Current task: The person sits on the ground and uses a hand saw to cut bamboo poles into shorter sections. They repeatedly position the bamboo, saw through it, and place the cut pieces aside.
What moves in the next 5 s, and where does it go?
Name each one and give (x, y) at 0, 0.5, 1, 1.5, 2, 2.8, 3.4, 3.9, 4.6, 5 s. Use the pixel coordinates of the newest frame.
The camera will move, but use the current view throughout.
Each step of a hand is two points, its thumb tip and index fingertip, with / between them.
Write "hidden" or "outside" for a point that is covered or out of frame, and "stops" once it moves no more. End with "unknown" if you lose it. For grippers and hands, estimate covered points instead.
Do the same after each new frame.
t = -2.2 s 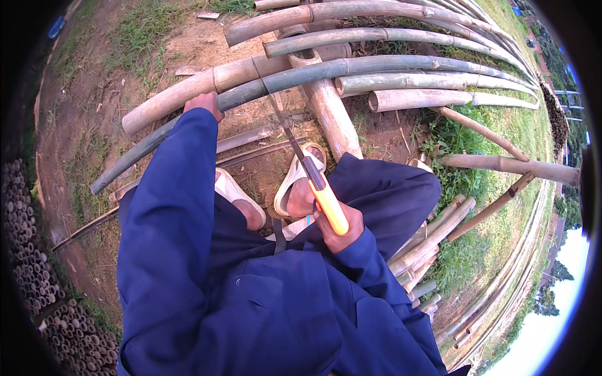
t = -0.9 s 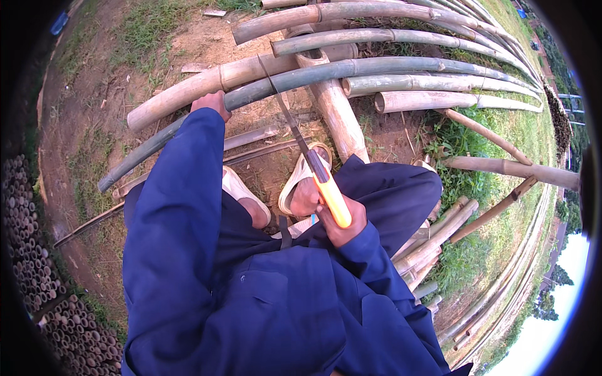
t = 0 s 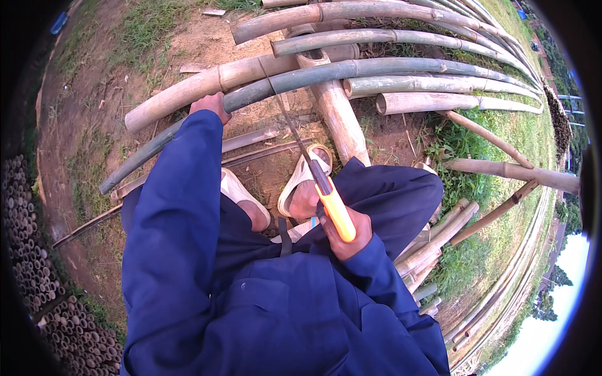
hand saw with orange handle: (310, 164) (320, 190) (309, 167) (320, 193) (310, 159) (323, 194) (332, 163) (358, 134) (480, 155) (463, 212)
short green bamboo section: (164, 138) (163, 147) (166, 148) (161, 153) (163, 149) (164, 154) (158, 151) (96, 190) (141, 250) (123, 261)
left hand: (225, 115)/(219, 102) (226, 117)/(218, 105) (229, 116)/(222, 104) (228, 117)/(221, 105) (228, 114)/(223, 104) (227, 119)/(223, 107) (210, 123)/(206, 109) (140, 174)/(138, 155) (178, 205)/(172, 191) (166, 168)/(156, 158)
right hand: (327, 229)/(327, 218) (331, 238)/(330, 226) (324, 230)/(323, 219) (329, 241)/(329, 232) (325, 224)/(324, 212) (330, 242)/(330, 231) (356, 239)/(354, 238) (384, 223)/(386, 228) (465, 219)/(466, 221) (452, 241)/(450, 244)

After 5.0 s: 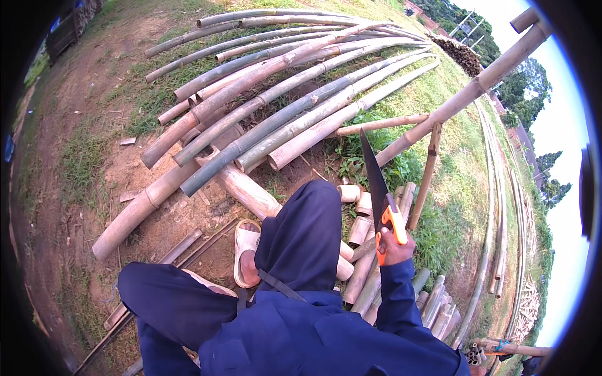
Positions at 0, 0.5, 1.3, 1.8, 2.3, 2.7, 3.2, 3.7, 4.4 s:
hand saw with orange handle: (381, 199) (373, 209) (330, 211) (323, 213) (322, 218) (315, 188) stops
long dark green bamboo pole: (287, 115) (287, 115) (304, 96) (299, 97) (265, 114) (227, 155) (199, 165) (199, 165) (231, 139)
short green bamboo section: (134, 368) hidden hidden hidden hidden hidden (122, 333) stops
left hand: (140, 285)/(129, 278) (127, 160)/(117, 154) (210, 188)/(198, 172) (204, 182)/(196, 172) (108, 271)/(100, 254) (96, 307)/(84, 288) (155, 294)/(144, 279) (149, 252)/(139, 243) (224, 160)/(218, 137)
right hand: (385, 227)/(386, 230) (379, 235)/(380, 233) (314, 244)/(320, 239) (306, 248)/(313, 235) (327, 247)/(334, 234) (326, 217)/(330, 201) (238, 221)/(231, 213) (211, 183)/(205, 176) (225, 206)/(227, 183)

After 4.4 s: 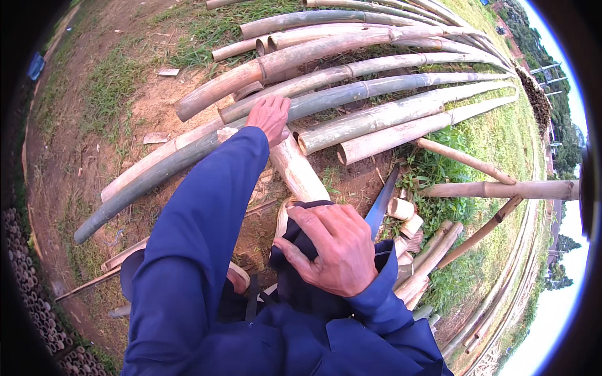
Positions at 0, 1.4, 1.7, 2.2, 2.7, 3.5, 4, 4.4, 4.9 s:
long dark green bamboo pole: (301, 107) (212, 143) (134, 194) stops
long thin split bamboo strip: (113, 274) (113, 274) (113, 274) (113, 274) (105, 309) (88, 319) (103, 285) (115, 286) (75, 314)
left hand: (286, 132)/(286, 102) (89, 238)/(81, 216) (123, 237)/(110, 229) (174, 234)/(170, 219) (173, 230)/(170, 221) (165, 223)/(163, 211) (135, 250)/(113, 229) (132, 246)/(120, 245) (90, 236)/(83, 229)
right hand: (283, 241)/(294, 211) (319, 221)/(326, 199) (326, 218)/(327, 192) (317, 214)/(317, 189) (276, 223)/(264, 201) (237, 223)/(207, 203) (317, 132)/(319, 120) (358, 145)/(360, 132) (300, 149)/(279, 133)

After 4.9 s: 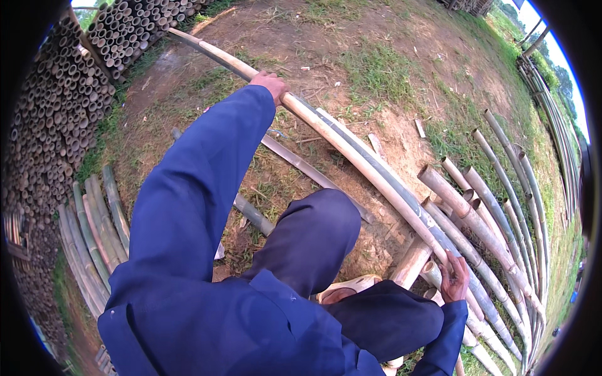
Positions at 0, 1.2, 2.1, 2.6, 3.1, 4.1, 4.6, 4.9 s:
long dark green bamboo pole: (367, 158) (367, 158) (367, 158) (418, 225) (408, 234) (389, 212) (402, 226) (419, 236)
long thin split bamboo strip: (325, 132) (342, 147) (359, 160) (349, 160) (310, 151) (303, 130) (321, 148) (323, 143)
left hand: (280, 104)/(283, 94) (290, 109)/(291, 89) (390, 215)/(405, 191) (390, 210)/(398, 195) (309, 156)/(325, 140) (362, 195)/(387, 169) (371, 209)/(381, 194) (372, 206)/(381, 190)
right hand: (441, 268)/(448, 251) (438, 252)/(446, 235) (421, 229)/(428, 217) (419, 241)/(430, 230) (387, 198)/(408, 176) (401, 233)/(411, 212) (420, 256)/(438, 236) (418, 343)/(425, 340)

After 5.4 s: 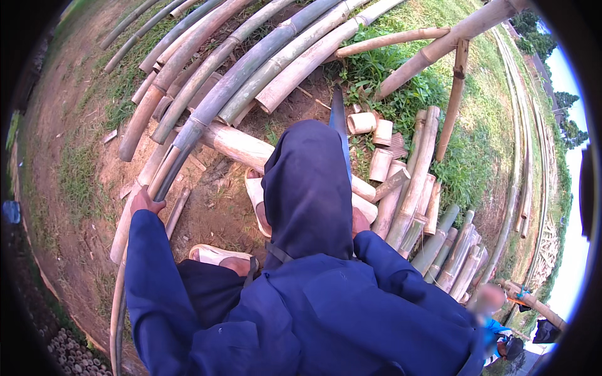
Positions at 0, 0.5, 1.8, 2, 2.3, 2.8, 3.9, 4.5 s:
hand saw with orange handle: (342, 141) (339, 113) (275, 177) (275, 181) (276, 190) (277, 191) (255, 178) (270, 186)
right hand: (337, 219)/(345, 209) (309, 181)/(316, 174) (302, 240)/(300, 226) (299, 240)/(298, 228) (297, 247)/(297, 237) (296, 245)/(290, 230) (274, 231)/(271, 221) (288, 238)/(281, 225)

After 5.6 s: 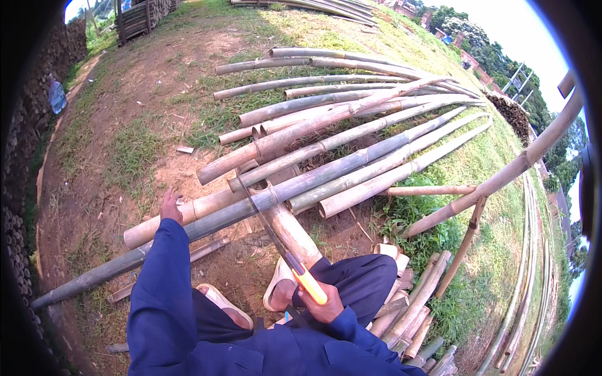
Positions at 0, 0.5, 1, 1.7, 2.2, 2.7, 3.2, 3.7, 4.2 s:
left hand: (172, 209)/(180, 197) (150, 191)/(156, 178) (157, 197)/(160, 188) (170, 193)/(171, 183) (174, 188)/(177, 182) (191, 204)/(191, 197) (195, 202)/(194, 196) (191, 200)/(194, 194) (201, 183)/(198, 182)
right hand: (300, 292)/(302, 289) (295, 291)/(298, 290) (294, 292)/(298, 289) (294, 292)/(297, 288) (282, 288)/(285, 284) (291, 287)/(294, 280) (293, 288)/(294, 284) (297, 287)/(300, 283) (305, 290)/(304, 282)

